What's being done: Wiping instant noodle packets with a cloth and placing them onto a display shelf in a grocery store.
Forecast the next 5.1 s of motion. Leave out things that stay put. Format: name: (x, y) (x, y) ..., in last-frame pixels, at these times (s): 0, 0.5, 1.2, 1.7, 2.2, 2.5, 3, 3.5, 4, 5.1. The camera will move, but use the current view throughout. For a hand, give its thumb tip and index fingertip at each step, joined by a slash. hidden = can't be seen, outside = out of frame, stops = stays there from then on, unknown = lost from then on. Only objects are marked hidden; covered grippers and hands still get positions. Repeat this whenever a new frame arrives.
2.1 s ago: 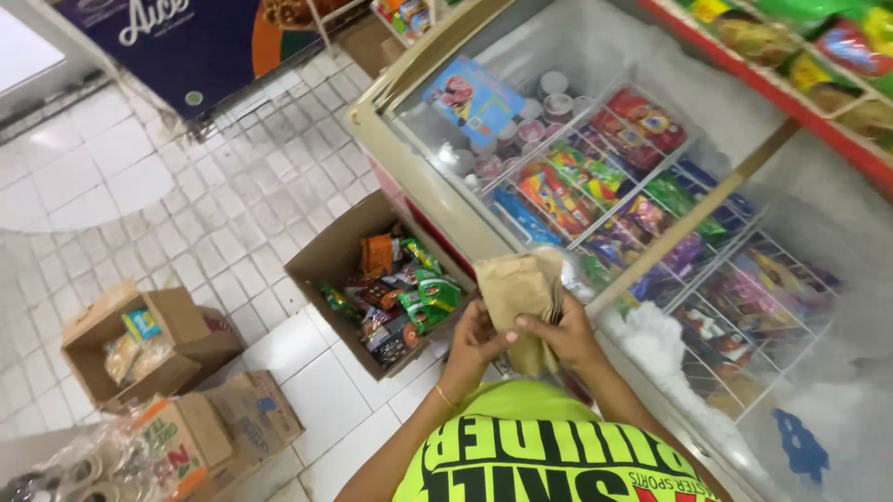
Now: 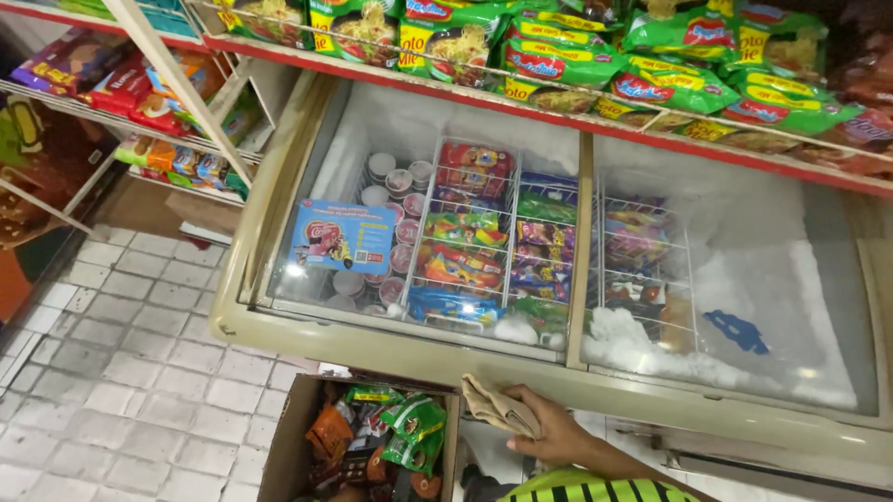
beige folded cloth: (500, 409) (478, 414) (613, 364) (783, 336) (737, 336) (736, 317) (738, 275) (808, 288) (784, 276) (684, 254)
green Indomie Soto Mie packet: hidden (303, 458) (559, 345) (747, 326) (726, 304) (728, 320) (725, 319) (794, 299) (753, 310) (735, 311)
right hand: (515, 446)/(502, 398) (498, 448)/(482, 401) (609, 391)/(581, 385) (763, 362)/(761, 342) (738, 371)/(727, 329) (740, 340)/(720, 310) (738, 303)/(740, 278) (781, 297)/(776, 284) (762, 304)/(772, 281) (683, 272)/(684, 250)

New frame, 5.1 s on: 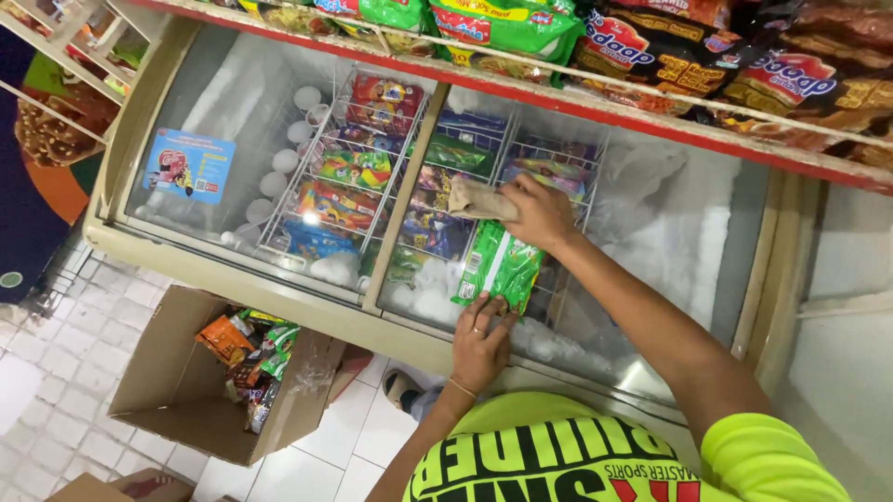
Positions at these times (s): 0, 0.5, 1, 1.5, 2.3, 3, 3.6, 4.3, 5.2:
beige folded cloth: (481, 201) (508, 220) (528, 189) (571, 249) (492, 276) (530, 219) (564, 238) stops
green Indomie Soto Mie packet: (500, 268) (495, 269) (500, 269) (507, 278) (491, 291) (468, 291) (432, 284) (392, 244) (497, 2)
left hand: (507, 325)/(520, 311) (504, 320)/(518, 307) (510, 325)/(507, 298) (519, 332)/(503, 279) (501, 307)/(487, 297) (452, 315)/(445, 308) (416, 312)/(408, 295) (313, 230)/(343, 230) (439, 58)/outside
right hand: (502, 220)/(502, 196) (519, 249)/(528, 219) (532, 215)/(547, 196) (567, 256)/(557, 257) (504, 303)/(508, 273) (535, 258)/(553, 223) (492, 266)/(482, 258) (445, 249)/(454, 239) (541, 102)/(576, 46)

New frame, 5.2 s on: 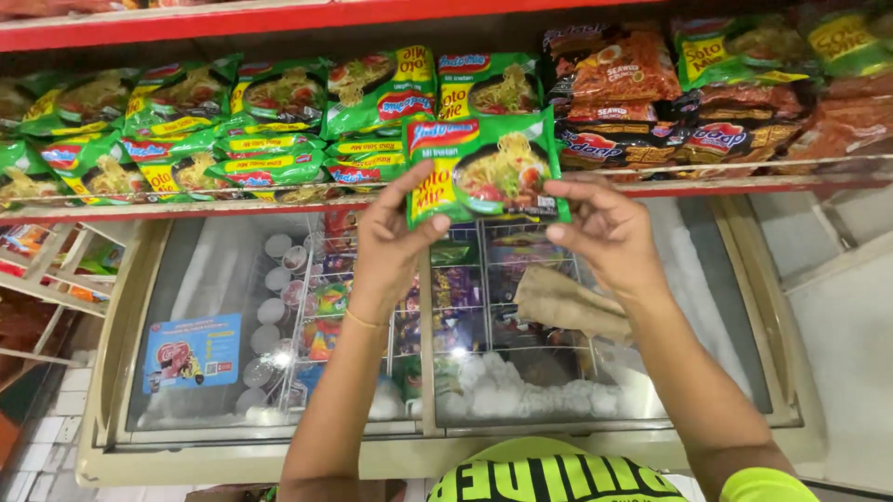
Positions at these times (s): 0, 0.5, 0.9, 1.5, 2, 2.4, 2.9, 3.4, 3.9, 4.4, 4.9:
beige folded cloth: (569, 303) (569, 303) (569, 303) (569, 303) (569, 303) (552, 307) (497, 344) (421, 462) outside outside (367, 473)
green Indomie Soto Mie packet: (483, 169) (494, 67) (496, 70) (503, 71) (482, 81) (482, 81) hidden hidden hidden hidden hidden
green Indomie Soto Mie packet: hidden hidden hidden hidden hidden hidden hidden outside (340, 496) (334, 489) outside
left hand: (448, 221)/(427, 165) (458, 105)/(453, 49) (454, 109)/(457, 72) (519, 96)/(515, 70) (525, 135)/(523, 94) (496, 377)/(498, 368) (465, 490)/(462, 482) outside outside (339, 482)/(331, 495) outside
right hand: (542, 231)/(553, 183) (553, 102)/(549, 94) (546, 117)/(549, 105) (556, 121)/(551, 84) (606, 179)/(605, 167) (570, 357)/(582, 325) (529, 385)/(509, 343) (446, 487)/(420, 463) outside outside/(335, 494) outside/(365, 490)

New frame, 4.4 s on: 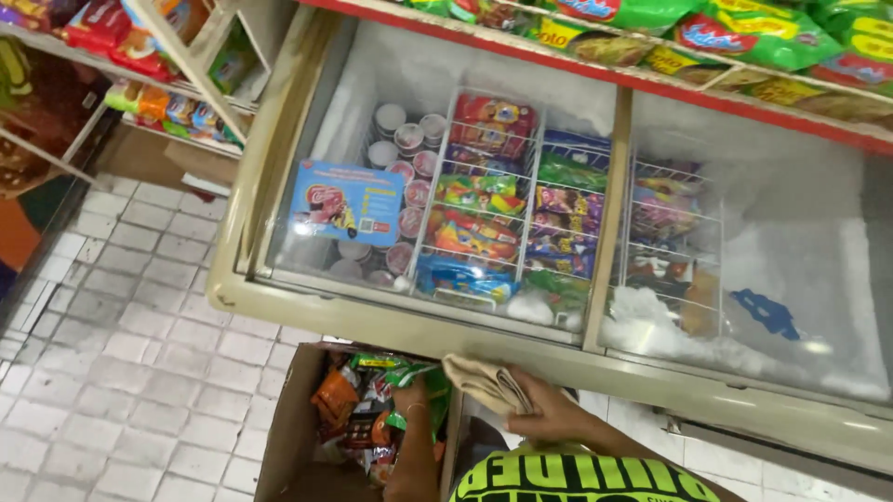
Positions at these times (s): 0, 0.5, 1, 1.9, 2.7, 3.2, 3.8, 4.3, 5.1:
beige folded cloth: (487, 385) (546, 363) (685, 308) (764, 275) (732, 260) (790, 277) (649, 258) (754, 258) (622, 268)
green Indomie Soto Mie packet: (416, 378) (365, 414) (643, 314) (687, 285) (681, 287) (708, 285) (709, 310) (670, 286) (640, 292)
left hand: (419, 373)/(404, 382) (365, 425)/(351, 433) (625, 341)/(599, 316) (640, 291)/(624, 301) (627, 292)/(619, 303) (663, 280)/(652, 295) (705, 288)/(640, 255) (643, 284)/(618, 282) (588, 296)/(599, 292)
right hand: (509, 428)/(492, 377) (560, 411)/(547, 378) (692, 333)/(659, 329) (736, 298)/(770, 279) (731, 285)/(742, 277) (759, 299)/(774, 288) (668, 302)/(645, 304) (746, 281)/(729, 255) (640, 294)/(649, 269)

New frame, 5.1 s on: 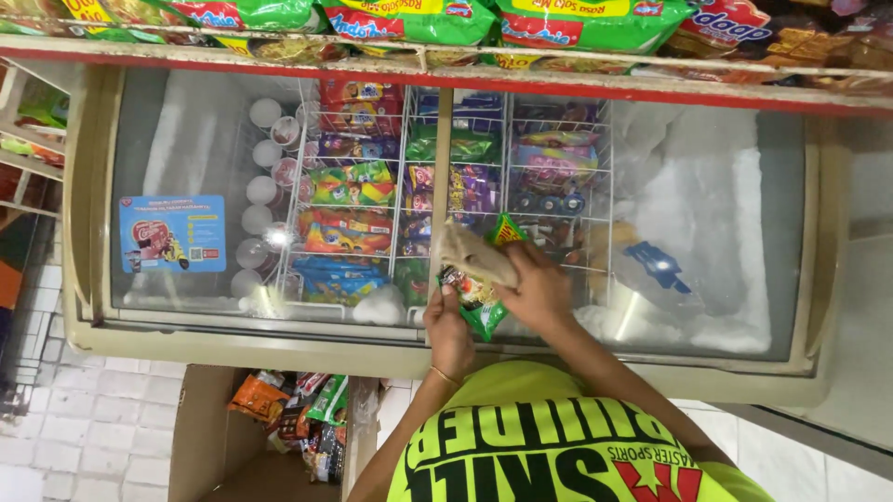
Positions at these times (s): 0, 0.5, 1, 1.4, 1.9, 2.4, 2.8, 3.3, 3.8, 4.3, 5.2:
beige folded cloth: (476, 255) (518, 222) (465, 264) (485, 222) (517, 201) (512, 273) (558, 243) (521, 252) (538, 256) (555, 261) (555, 261)
green Indomie Soto Mie packet: (486, 282) (487, 281) (483, 290) (483, 287) (486, 279) (486, 285) (476, 283) (455, 273) (511, 285) (611, 282) (696, 268)
left hand: (444, 290)/(457, 282) (443, 285)/(453, 276) (454, 280)/(459, 284) (442, 280)/(454, 286) (441, 287)/(453, 292) (488, 295)/(463, 284) (457, 294)/(446, 294) (444, 308)/(419, 299) (466, 337)/(446, 282) (553, 301)/(553, 277) (630, 249)/(639, 261)
right hand: (494, 281)/(499, 254) (529, 255)/(546, 234) (491, 292)/(492, 257) (500, 249)/(512, 223) (519, 233)/(539, 207) (523, 302)/(541, 276) (559, 269)/(580, 254) (520, 284)/(536, 246) (557, 304)/(552, 271) (655, 290)/(661, 237) (802, 250)/(776, 251)

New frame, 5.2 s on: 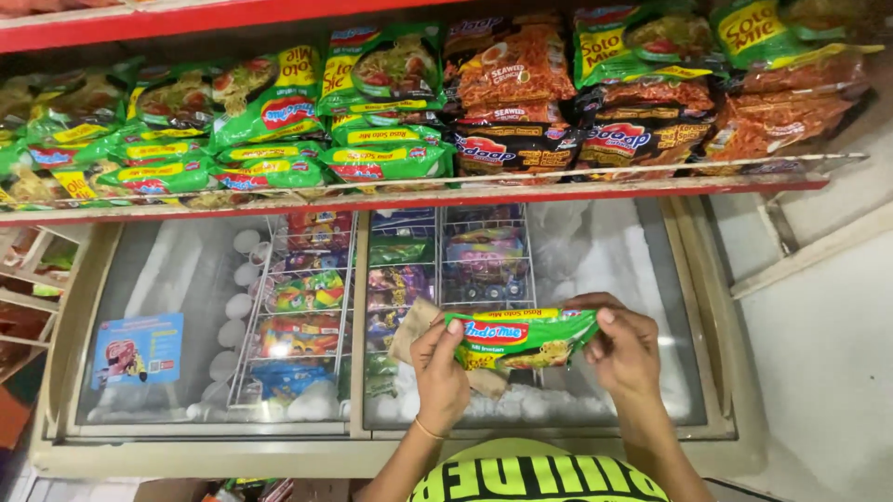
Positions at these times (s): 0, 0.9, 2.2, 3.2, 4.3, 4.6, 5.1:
green Indomie Soto Mie packet: (519, 339) (609, 317) (574, 340) (562, 354) (623, 380) (720, 332) (729, 208)
left hand: (459, 327)/(470, 337) (549, 169)/(543, 136) (585, 122)/(574, 69) (565, 137)/(565, 64) (649, 147)/(639, 92) (668, 128)/(652, 105) (683, 212)/(646, 164)
right hand: (605, 315)/(586, 318) (641, 333)/(644, 321) (603, 357)/(607, 347) (587, 377)/(587, 374) (652, 414)/(647, 412) (760, 364)/(750, 372) (780, 252)/(833, 195)

